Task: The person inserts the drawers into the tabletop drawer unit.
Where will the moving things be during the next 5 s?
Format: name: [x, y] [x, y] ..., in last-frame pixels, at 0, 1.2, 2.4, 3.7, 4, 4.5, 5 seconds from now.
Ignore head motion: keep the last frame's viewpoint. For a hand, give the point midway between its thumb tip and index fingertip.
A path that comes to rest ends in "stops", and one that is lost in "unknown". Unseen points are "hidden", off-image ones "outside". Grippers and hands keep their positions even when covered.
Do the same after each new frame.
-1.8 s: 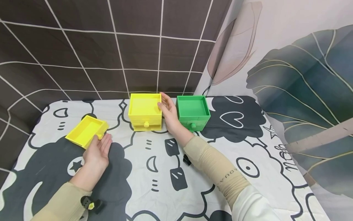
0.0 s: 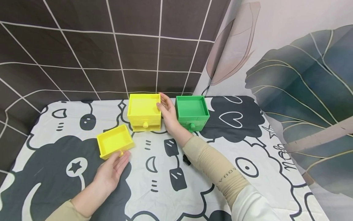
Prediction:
yellow plastic drawer: [115, 141] [138, 143] [146, 138] [145, 137] [145, 135] [146, 132] [145, 129]
left hand: [124, 150] [144, 156] [150, 151] [149, 149] [149, 147] [150, 140] [150, 133]

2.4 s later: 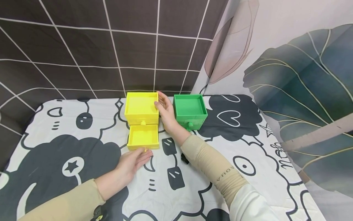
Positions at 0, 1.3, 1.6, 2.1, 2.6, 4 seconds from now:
yellow plastic drawer: [143, 137] [143, 135] [143, 134] [144, 131] [143, 128] [143, 127]
left hand: [148, 150] [147, 148] [147, 146] [148, 139] [147, 132] [142, 133]

